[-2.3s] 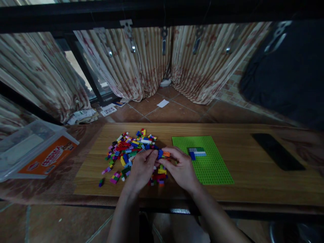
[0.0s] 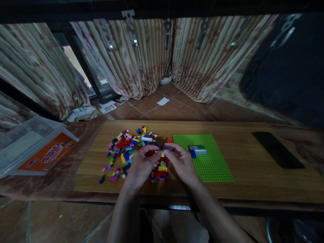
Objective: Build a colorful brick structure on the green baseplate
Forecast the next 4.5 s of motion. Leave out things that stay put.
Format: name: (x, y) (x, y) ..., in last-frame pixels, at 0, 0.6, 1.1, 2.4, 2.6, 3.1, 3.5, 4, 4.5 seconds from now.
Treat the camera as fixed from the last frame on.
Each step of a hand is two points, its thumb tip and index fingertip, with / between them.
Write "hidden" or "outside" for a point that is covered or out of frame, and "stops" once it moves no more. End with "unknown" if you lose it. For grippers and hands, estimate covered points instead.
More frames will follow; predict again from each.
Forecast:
blue brick: (166, 148) (164, 154) (166, 152) (182, 151) (202, 153) (198, 156) stops
left hand: (163, 152)/(161, 149) (159, 151)/(158, 150) (152, 151)/(154, 147) (161, 154)/(162, 150) (159, 156)/(163, 151) (184, 159)/(188, 154) (193, 161)/(193, 155) (194, 159)/(193, 152) (192, 159)/(192, 155)
right hand: (165, 152)/(164, 147) (162, 156)/(162, 154) (163, 155)/(163, 153) (186, 149)/(186, 146) (204, 154)/(204, 152) (199, 158)/(197, 158) (201, 157)/(199, 157) (202, 155)/(199, 157) (200, 155)/(199, 158)

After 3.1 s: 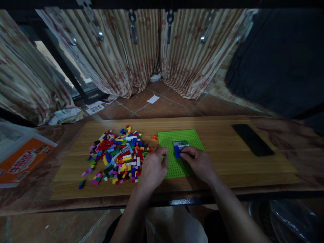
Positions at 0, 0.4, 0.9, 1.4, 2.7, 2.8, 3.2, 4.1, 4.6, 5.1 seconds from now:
left hand: (166, 157)/(170, 152) (176, 158)/(176, 151) (176, 155)/(176, 149) (176, 155)/(175, 151) (172, 153)/(174, 151) (173, 154)/(175, 150) (174, 156)/(175, 150) (178, 166)/(177, 157) (152, 160)/(158, 150) (107, 151)/(111, 147)
right hand: (182, 154)/(180, 154) (183, 153)/(182, 153) (184, 151)/(182, 153) (183, 151)/(182, 154) (201, 147)/(199, 148) (199, 150)/(198, 150) (187, 150)/(185, 153) (181, 154)/(180, 156) (165, 149)/(164, 148) (142, 161)/(140, 157)

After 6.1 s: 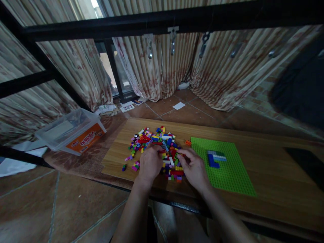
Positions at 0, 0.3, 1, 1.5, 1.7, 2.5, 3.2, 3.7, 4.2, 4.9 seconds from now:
white and yellow brick: hidden hidden (177, 151) (180, 154) (181, 154) (196, 153) (222, 158) (220, 159) stops
left hand: (159, 154)/(163, 152) (160, 157)/(163, 153) (176, 151)/(179, 151) (181, 154)/(180, 154) (182, 154)/(178, 152) (165, 148)/(168, 147) (204, 157)/(208, 156) (210, 164)/(214, 158) stops
right hand: (180, 156)/(176, 153) (180, 156)/(175, 154) (178, 156)/(176, 148) (179, 158)/(178, 152) (181, 158)/(179, 154) (197, 152)/(194, 149) (225, 162)/(219, 156) (225, 163)/(216, 158) (225, 162)/(218, 157) (225, 162)/(218, 161)

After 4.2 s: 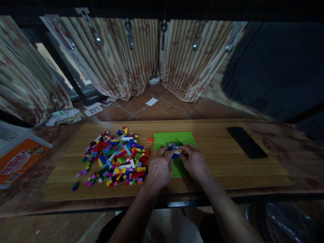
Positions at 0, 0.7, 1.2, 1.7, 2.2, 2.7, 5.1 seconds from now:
left hand: (171, 160)/(175, 151) (170, 160)/(174, 152) (171, 160)/(175, 151) (170, 165)/(174, 152) (171, 162)/(174, 151) (171, 162)/(174, 151) (173, 174)/(179, 167)
right hand: (182, 153)/(177, 150) (183, 153)/(177, 153) (183, 153)/(177, 153) (184, 153)/(180, 155) (180, 149)/(180, 152) (181, 147)/(181, 150) (145, 161)/(140, 153)

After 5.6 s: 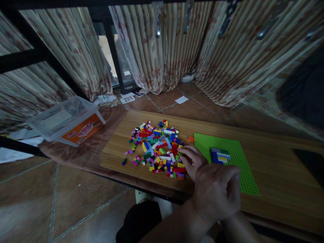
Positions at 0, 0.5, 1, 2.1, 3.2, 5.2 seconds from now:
lime green brick: (181, 157) (179, 158) hidden (225, 158) (219, 156) hidden
left hand: (238, 180)/(246, 175) (238, 183)/(247, 178) (221, 168)/(230, 160) (225, 155)/(221, 154) (222, 154)/(217, 154) (166, 147)/(166, 139)

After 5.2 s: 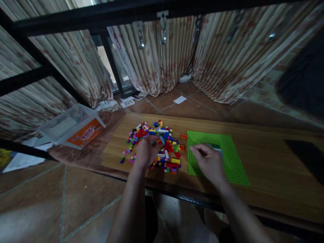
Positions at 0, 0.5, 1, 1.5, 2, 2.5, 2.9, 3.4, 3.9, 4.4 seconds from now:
yellow brick: (176, 161) (175, 161) (176, 162) (177, 161) (201, 155) (219, 156) (218, 157) (218, 157) hidden hidden
left hand: (160, 145)/(159, 137) (156, 147)/(160, 141) (156, 143)/(160, 139) (159, 141)/(162, 138) (173, 141)/(175, 138) (205, 160)/(210, 157) (207, 159)/(212, 156) (210, 166)/(217, 157) (213, 165)/(216, 158) (213, 165)/(216, 158)
right hand: (193, 148)/(191, 152) (179, 162)/(173, 161) (182, 165)/(170, 160) (183, 165)/(173, 159) (202, 160)/(203, 154) (218, 159)/(223, 158) (224, 159)/(223, 160) (222, 157)/(222, 160) (224, 158)/(220, 161) (225, 158)/(219, 162)

